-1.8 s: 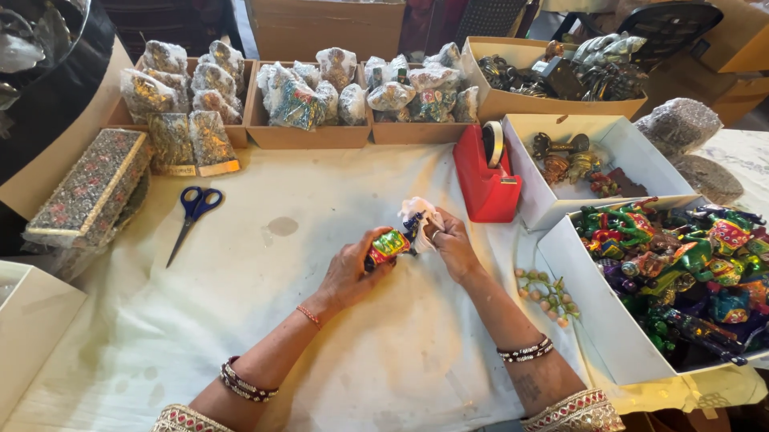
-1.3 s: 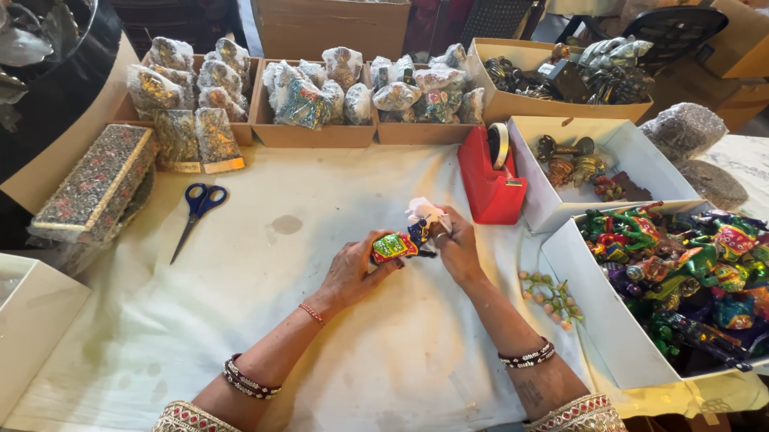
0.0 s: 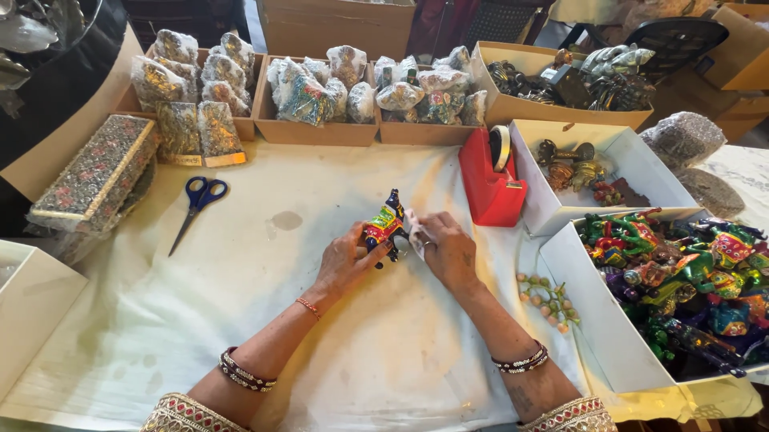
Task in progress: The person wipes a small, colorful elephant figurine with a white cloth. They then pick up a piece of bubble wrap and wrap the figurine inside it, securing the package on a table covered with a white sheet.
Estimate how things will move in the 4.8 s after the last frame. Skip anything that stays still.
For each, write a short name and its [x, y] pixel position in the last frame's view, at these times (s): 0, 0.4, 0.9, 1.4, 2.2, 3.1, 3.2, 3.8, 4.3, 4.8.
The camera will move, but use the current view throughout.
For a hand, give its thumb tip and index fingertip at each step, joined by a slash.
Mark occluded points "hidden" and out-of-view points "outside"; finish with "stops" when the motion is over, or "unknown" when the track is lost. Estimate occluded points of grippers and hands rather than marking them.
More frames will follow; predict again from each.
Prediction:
colorful painted animal figurine: [383, 227] [382, 237] [405, 231] [391, 241] [374, 225] [402, 242] [398, 236] [404, 259] [391, 240] [380, 237]
white wiping cloth: [415, 230] [392, 231] [405, 214] [393, 224] [400, 242] [424, 232] [428, 231] [414, 243] [411, 231] [398, 231]
left hand: [388, 246]/[372, 227] [393, 253]/[379, 227] [405, 275]/[393, 217] [376, 234]/[362, 200] [374, 234]/[362, 234] [387, 254]/[384, 235] [384, 250]/[375, 236] [394, 270]/[402, 260] [384, 247]/[376, 237] [384, 244]/[367, 240]
right hand: [421, 236]/[416, 221] [407, 241]/[398, 226] [394, 247]/[403, 212] [385, 265]/[398, 228] [411, 254]/[398, 238] [431, 217]/[417, 215] [428, 218]/[421, 220] [415, 230]/[408, 230] [418, 226]/[413, 211] [406, 244]/[391, 221]

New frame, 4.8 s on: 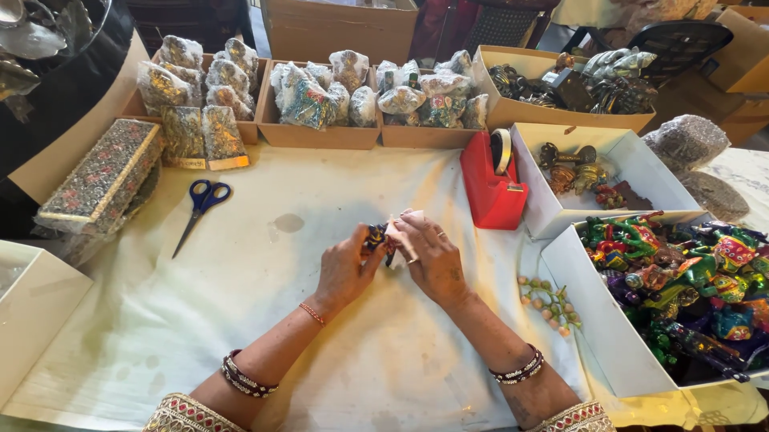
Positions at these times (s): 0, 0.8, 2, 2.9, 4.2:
colorful painted animal figurine: [381, 239] [391, 239] [393, 232] [398, 254] [403, 245]
white wiping cloth: [399, 233] [411, 233] [413, 238] [405, 243] [423, 235]
left hand: [385, 246]/[368, 242] [383, 249]/[371, 240] [378, 236]/[368, 229] [393, 266]/[398, 249] [389, 254]/[379, 241]
right hand: [407, 246]/[392, 223] [414, 228]/[409, 215] [420, 224]/[407, 221] [407, 236]/[405, 227] [428, 219]/[415, 222]

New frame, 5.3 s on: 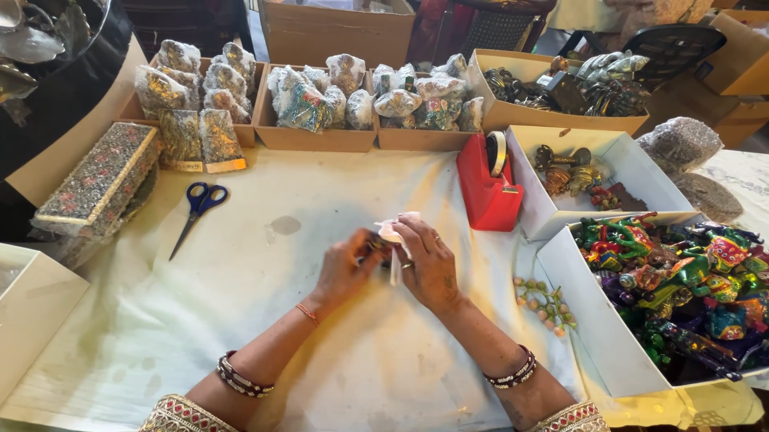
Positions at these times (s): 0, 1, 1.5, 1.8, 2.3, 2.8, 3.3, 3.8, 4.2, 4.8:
colorful painted animal figurine: [379, 246] [388, 246] [365, 239] [384, 250] [389, 252] [366, 238] [392, 240] [378, 228] [379, 245] [393, 260]
white wiping cloth: [393, 241] [400, 239] [380, 233] [398, 245] [401, 247] [385, 235] [413, 242] [400, 247] [395, 243] [402, 251]
left hand: [382, 250]/[376, 240] [387, 253]/[373, 243] [372, 239]/[357, 238] [384, 260]/[371, 250] [388, 260]/[375, 252] [373, 236]/[357, 238] [381, 253]/[367, 244] [370, 237]/[355, 234] [380, 255]/[373, 244] [386, 271]/[391, 254]
right hand: [403, 242]/[400, 221] [403, 233]/[401, 215] [390, 263]/[378, 223] [403, 235]/[397, 222] [406, 232]/[400, 226] [393, 261]/[386, 220] [420, 230]/[416, 216] [412, 253]/[410, 223] [412, 242]/[405, 216] [409, 233]/[405, 235]

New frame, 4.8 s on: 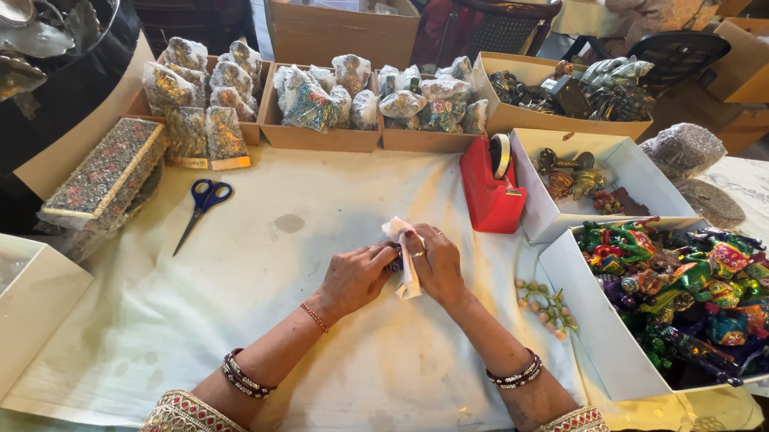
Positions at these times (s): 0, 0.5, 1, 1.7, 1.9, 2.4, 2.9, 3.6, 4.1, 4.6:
colorful painted animal figurine: [395, 259] [379, 239] [388, 234] [396, 234] [390, 240] [391, 243] [405, 263] [395, 246] [372, 230] [393, 245]
white wiping cloth: [404, 251] [394, 246] [409, 239] [422, 240] [418, 239] [449, 221] [425, 250] [416, 259] [402, 266] [412, 250]
left hand: [387, 270]/[393, 254] [383, 246]/[374, 235] [383, 247]/[369, 238] [387, 249]/[372, 215] [391, 251]/[380, 225] [393, 258]/[382, 229] [413, 280]/[412, 246] [404, 261]/[393, 234] [382, 238]/[366, 220] [398, 262]/[391, 232]
right hand: [411, 233]/[407, 235] [402, 246]/[400, 213] [424, 234]/[420, 217] [419, 230]/[419, 220] [409, 236]/[409, 223] [456, 215]/[456, 210] [431, 223]/[430, 229] [425, 228]/[411, 224] [414, 253]/[400, 228] [416, 234]/[423, 211]

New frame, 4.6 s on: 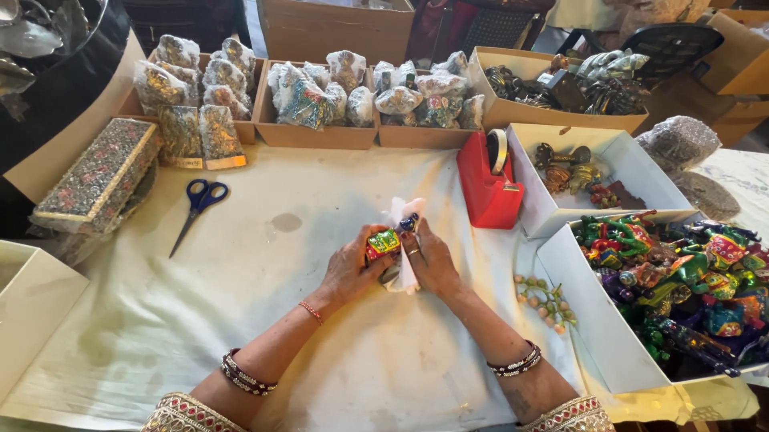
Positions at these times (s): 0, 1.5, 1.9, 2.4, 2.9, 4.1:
white wiping cloth: [405, 247] [406, 259] [418, 253] [402, 263] [404, 264] [407, 233]
right hand: [409, 231]/[415, 208] [412, 241]/[410, 233] [453, 218]/[432, 216] [402, 231]/[410, 222] [409, 233]/[416, 223] [405, 235]/[406, 212]

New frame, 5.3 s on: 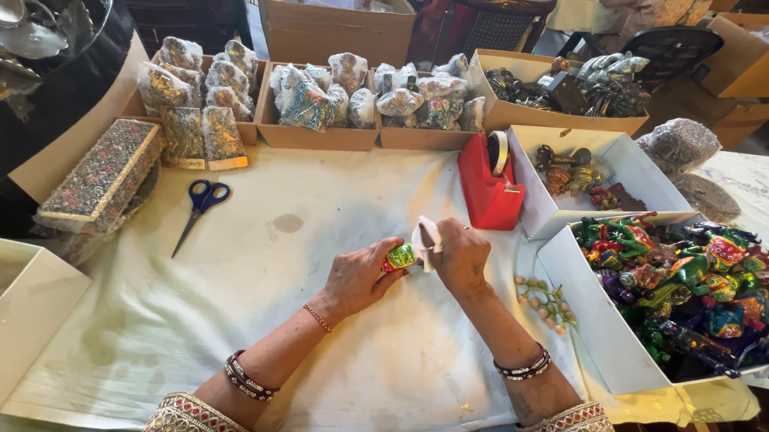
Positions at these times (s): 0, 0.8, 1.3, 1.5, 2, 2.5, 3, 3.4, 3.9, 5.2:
colorful painted animal figurine: [400, 256] [402, 255] [400, 250] [399, 250] [394, 246] [395, 247] [375, 254] [372, 226] [390, 239] [387, 260]
white wiping cloth: [425, 240] [425, 229] [431, 228] [420, 223] [421, 226] [428, 232] [384, 236] [387, 240] [412, 220] [392, 238]
left hand: [404, 272]/[398, 243] [404, 273]/[397, 241] [403, 269]/[394, 238] [402, 268]/[392, 237] [398, 263]/[386, 235] [399, 266]/[389, 234] [393, 254]/[380, 245] [379, 243]/[369, 228] [393, 259]/[385, 230] [396, 278]/[380, 209]
right hand: [419, 239]/[439, 233] [427, 223]/[426, 228] [450, 212]/[427, 217] [426, 223]/[422, 212] [410, 234]/[426, 224] [427, 229]/[440, 225] [402, 259]/[383, 224] [414, 260]/[383, 230] [423, 222]/[417, 214] [405, 257]/[393, 229]

